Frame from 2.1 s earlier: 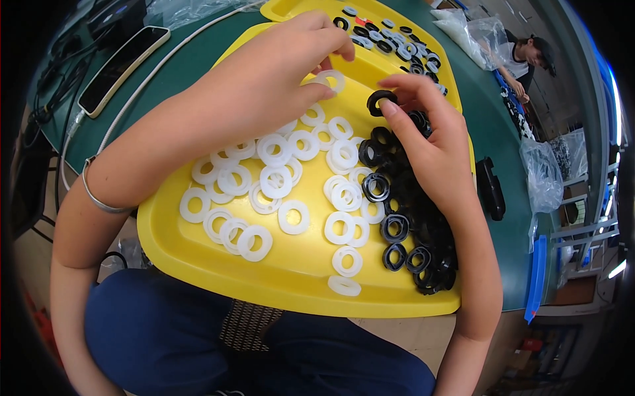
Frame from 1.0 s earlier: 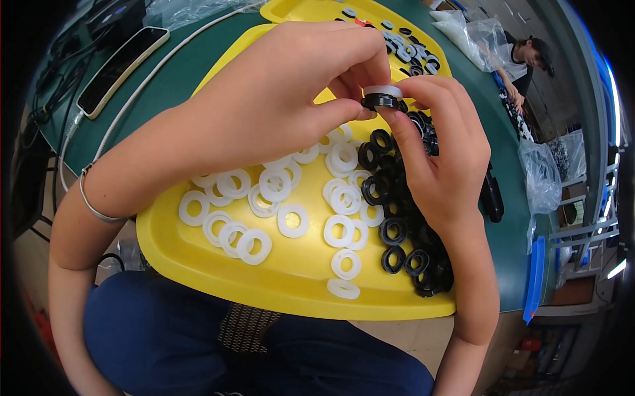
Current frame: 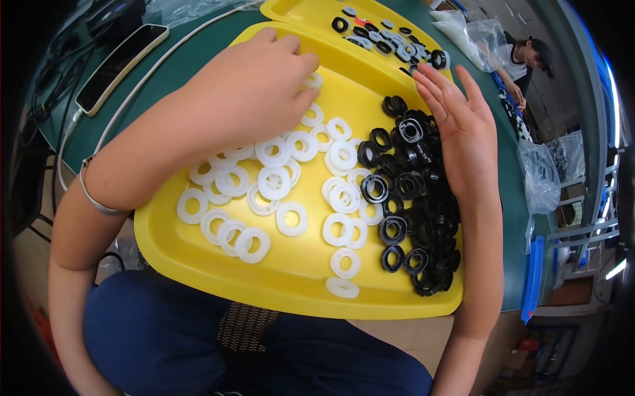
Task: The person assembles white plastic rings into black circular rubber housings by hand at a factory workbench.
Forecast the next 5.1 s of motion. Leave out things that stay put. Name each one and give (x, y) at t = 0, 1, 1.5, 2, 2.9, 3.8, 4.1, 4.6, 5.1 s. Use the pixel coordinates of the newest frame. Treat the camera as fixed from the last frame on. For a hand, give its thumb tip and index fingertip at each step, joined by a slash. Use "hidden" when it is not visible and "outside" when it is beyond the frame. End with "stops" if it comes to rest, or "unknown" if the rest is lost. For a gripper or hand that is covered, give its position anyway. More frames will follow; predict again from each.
white plastic ring: (312, 81) (356, 83) (365, 75) (394, 107) (392, 90) (423, 78) (396, 60) (396, 60) (337, 109)
black rubber housing: hidden (398, 92) (402, 104) (394, 118) (386, 100) (420, 85) (395, 64) (395, 64) (333, 115)
white plastic ring: (312, 115) (312, 115) (312, 115) (312, 115) (312, 115) (312, 115) (316, 113) (318, 109) (312, 88)
left hand: (299, 81)/(296, 63) (354, 88)/(363, 77) (362, 70)/(369, 61) (385, 111)/(394, 100) (358, 107)/(385, 86) (321, 64)/(335, 36) (319, 119)/(319, 103) (324, 112)/(317, 99) (321, 93)/(309, 87)
right hand: (452, 79)/(442, 61) (405, 101)/(402, 83) (405, 100)/(406, 85) (400, 112)/(406, 96) (390, 112)/(405, 93) (417, 93)/(412, 111) (442, 82)/(443, 69) (385, 114)/(376, 103) (357, 142)/(349, 125)

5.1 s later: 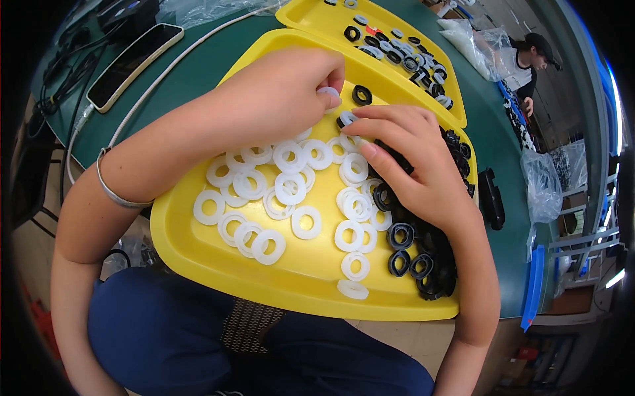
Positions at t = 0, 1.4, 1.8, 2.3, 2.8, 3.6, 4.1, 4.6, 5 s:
white plastic ring: (328, 98) (365, 84) (383, 103) (387, 86) (400, 95) (397, 122) (408, 116) (419, 111) (439, 86)
black rubber housing: (362, 95) (397, 110) (393, 96) (393, 93) (398, 104) (393, 127) (401, 132) (415, 121) (440, 95)
left hand: (334, 102)/(322, 95) (353, 82)/(357, 74) (375, 105)/(385, 93) (381, 108)/(397, 85) (385, 120)/(409, 90) (366, 116)/(400, 98) (368, 121)/(391, 109) (387, 122)/(401, 101) (362, 36)/(375, 19)
right hand: (368, 151)/(361, 134) (400, 120)/(407, 109) (400, 121)/(406, 102) (414, 118)/(422, 88) (404, 115)/(423, 110) (391, 137)/(404, 123) (394, 141)/(411, 125) (388, 135)/(414, 123) (435, 94)/(415, 102)

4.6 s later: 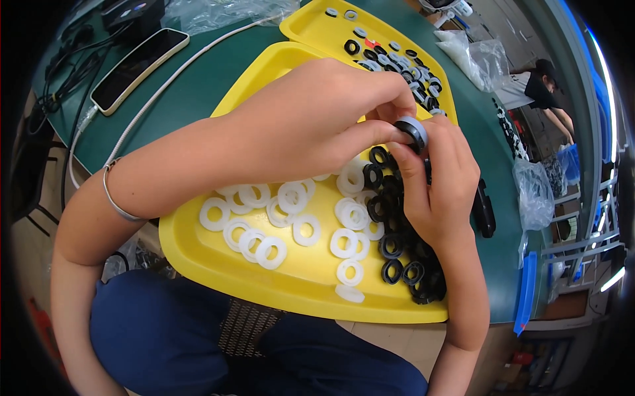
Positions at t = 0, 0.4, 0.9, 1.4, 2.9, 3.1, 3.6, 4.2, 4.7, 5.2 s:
white plastic ring: (414, 128) (433, 103) (450, 89) hidden hidden hidden hidden hidden hidden hidden
black rubber housing: (410, 137) (434, 111) (450, 92) hidden hidden hidden hidden hidden hidden hidden
white plastic ring: (348, 152) (348, 152) (348, 152) (351, 155) (401, 90) (408, 110) (392, 119) (398, 125) (400, 133) (431, 100)
black rubber housing: hidden hidden hidden (405, 138) (399, 134) (401, 134) (391, 129) (394, 134) (396, 140) (430, 103)
left hand: (384, 136)/(397, 117) (363, 55)/(375, 37) (330, 133)/(313, 119) (343, 159)/(339, 137) (397, 99)/(381, 111) (402, 123)/(389, 134) (367, 144)/(383, 125) (366, 134)/(396, 115) (362, 140)/(391, 125) (321, 125)/(297, 116)
right hand: (383, 148)/(408, 138) (429, 110)/(409, 117) (460, 109)/(466, 103) (403, 136)/(411, 130) (407, 134)/(415, 124) (406, 136)/(416, 124) (390, 138)/(411, 118) (390, 146)/(420, 127) (394, 154)/(413, 137) (440, 110)/(431, 100)

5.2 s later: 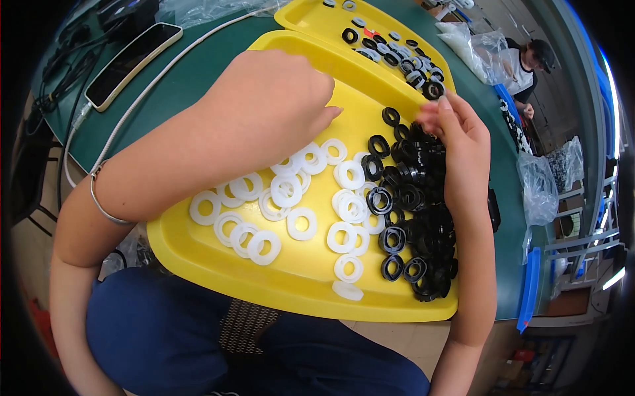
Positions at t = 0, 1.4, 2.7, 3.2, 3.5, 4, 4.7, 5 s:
white plastic ring: (334, 151) (335, 122) (385, 113) (396, 111) (391, 122) (435, 98) hidden hidden
black rubber housing: (391, 117) (401, 124) (393, 125) (391, 122) (388, 129) (433, 107) hidden hidden
white plastic ring: hidden (349, 147) (349, 147) (349, 147) (349, 147) (349, 147) (360, 125) (369, 100)
black rubber housing: (378, 147) (378, 147) (378, 147) (378, 147) (378, 147) (378, 147) (378, 147) (357, 139)
left hand: (318, 114)/(292, 105) (349, 139)/(367, 114) (369, 130)/(394, 105) (374, 131)/(389, 114) (355, 124)/(382, 112) (358, 83)/(387, 43) (358, 128)/(360, 115) (356, 104)/(361, 94)
right hand: (443, 97)/(434, 88) (402, 130)/(409, 130) (389, 127)/(408, 98) (389, 132)/(412, 112) (387, 138)/(405, 121) (429, 108)/(435, 102) (419, 114)/(412, 86) (365, 138)/(373, 120)

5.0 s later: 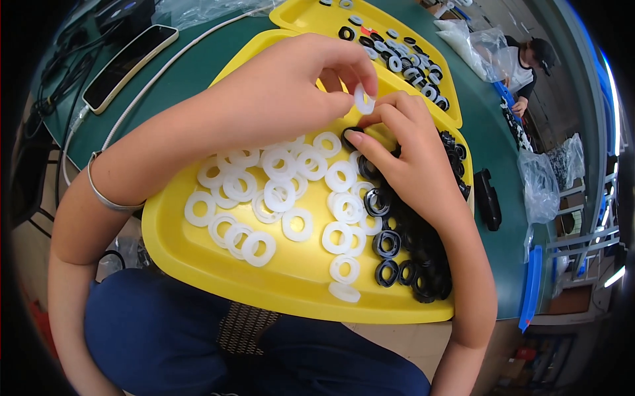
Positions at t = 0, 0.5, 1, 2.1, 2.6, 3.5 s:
white plastic ring: (364, 99) (373, 94) (378, 106) (396, 110) (392, 116) hidden
black rubber housing: (353, 139) (401, 111) (403, 111) (393, 119) (390, 126) hidden
white plastic ring: (326, 145) (326, 145) (326, 145) (326, 145) (335, 127) (350, 97)
left hand: (352, 103)/(357, 94) (361, 98)/(376, 82) (375, 104)/(387, 94) (367, 121)/(382, 105) (361, 126)/(402, 89) (357, 101)/(348, 93)
right hand: (362, 138)/(370, 119) (401, 109)/(404, 106) (403, 115)/(409, 101) (396, 126)/(416, 111) (379, 133)/(395, 112) (374, 159)/(388, 155)

